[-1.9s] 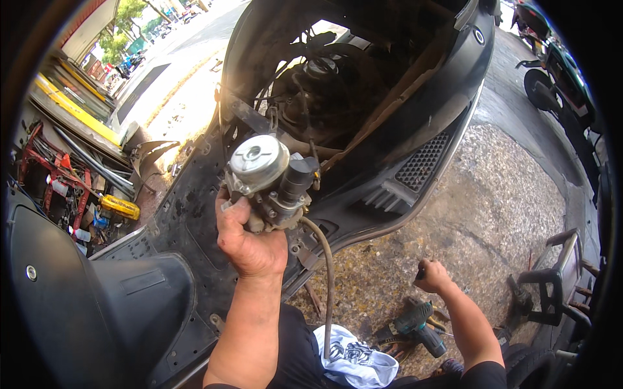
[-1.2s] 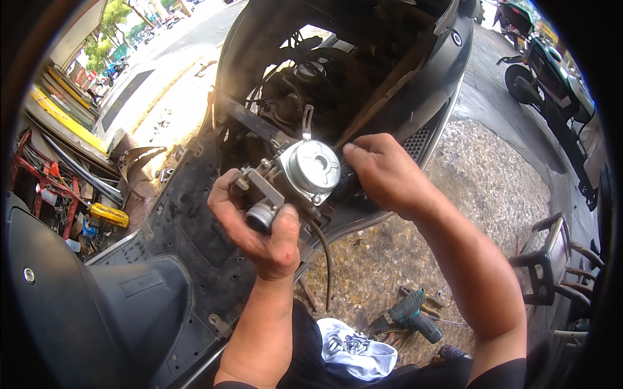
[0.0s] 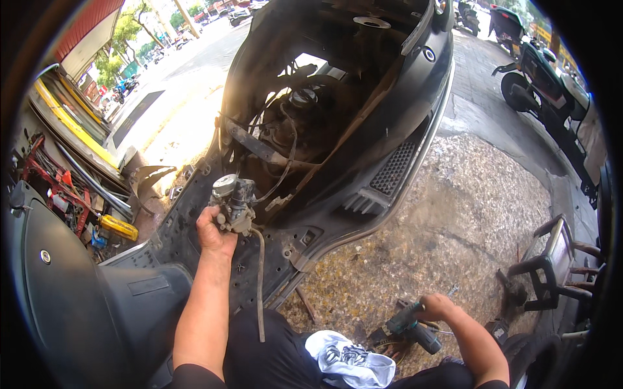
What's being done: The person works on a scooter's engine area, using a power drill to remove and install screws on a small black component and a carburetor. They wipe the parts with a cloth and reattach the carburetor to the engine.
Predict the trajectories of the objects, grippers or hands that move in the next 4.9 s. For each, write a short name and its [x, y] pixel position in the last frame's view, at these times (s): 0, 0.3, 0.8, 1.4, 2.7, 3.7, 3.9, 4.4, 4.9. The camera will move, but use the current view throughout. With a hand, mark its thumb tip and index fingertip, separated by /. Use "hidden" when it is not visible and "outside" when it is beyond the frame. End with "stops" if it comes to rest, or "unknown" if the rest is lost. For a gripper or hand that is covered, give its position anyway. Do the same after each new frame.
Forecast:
metal carburetor with drain hose: [234, 202] [247, 208] [244, 218] stops
teal cordless drill: [407, 321] [404, 323] [399, 335] [443, 313] [364, 149] [360, 158] [369, 161] [376, 143] [207, 242]
small black plastic cap: [245, 189] [258, 196] [246, 204] hidden hidden hidden hidden hidden hidden
left hand: [216, 208]/[225, 198] [229, 215]/[232, 211] [228, 231]/[232, 233] [234, 280]/[237, 282] [312, 155]/[321, 155] [313, 161]/[323, 159] [317, 166]/[326, 164] [316, 150]/[323, 155] [179, 206]/[183, 213]
right hand: [413, 319]/[419, 308] [410, 333]/[423, 315] [404, 356]/[421, 333] [455, 353]/[467, 327] [330, 124]/[351, 124] [331, 123]/[346, 122] [338, 127]/[347, 125] [336, 109]/[340, 107] [315, 91]/[316, 92]

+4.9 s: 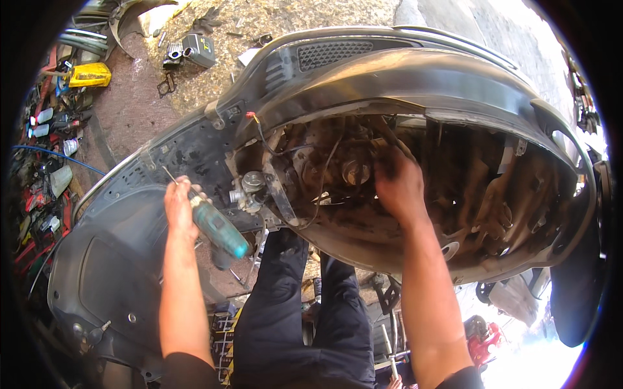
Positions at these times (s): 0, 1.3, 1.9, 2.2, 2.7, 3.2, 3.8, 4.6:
teal cordless drill: [218, 228] [208, 197] stops
black cable with red connector: [267, 147] [256, 170] [255, 210] [251, 198] [256, 181] stops
left hand: [189, 181]/[189, 178] [308, 174]/[303, 174] [335, 146]/[332, 135] [339, 149]/[340, 142] [338, 149]/[340, 139] [343, 146]/[344, 141] [340, 147]/[344, 141] [341, 143]/[343, 136]
right hand: [377, 169]/[380, 158] [350, 169]/[347, 151] [347, 178]/[348, 169] [360, 159]/[361, 150] [368, 153]/[367, 142] [371, 154]/[372, 152] [368, 152]/[370, 150] [361, 154]/[362, 148]

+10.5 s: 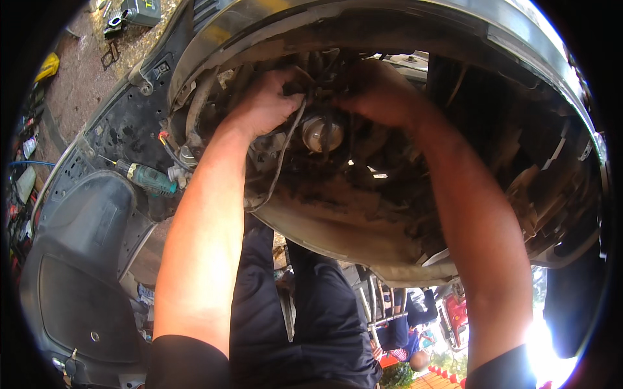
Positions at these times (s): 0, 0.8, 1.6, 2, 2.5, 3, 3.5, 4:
left hand: [306, 94]/[313, 88] [303, 98]/[310, 89] [306, 98]/[312, 81] [294, 98]/[311, 82] [311, 95]/[314, 89] [305, 94]/[312, 90] stops

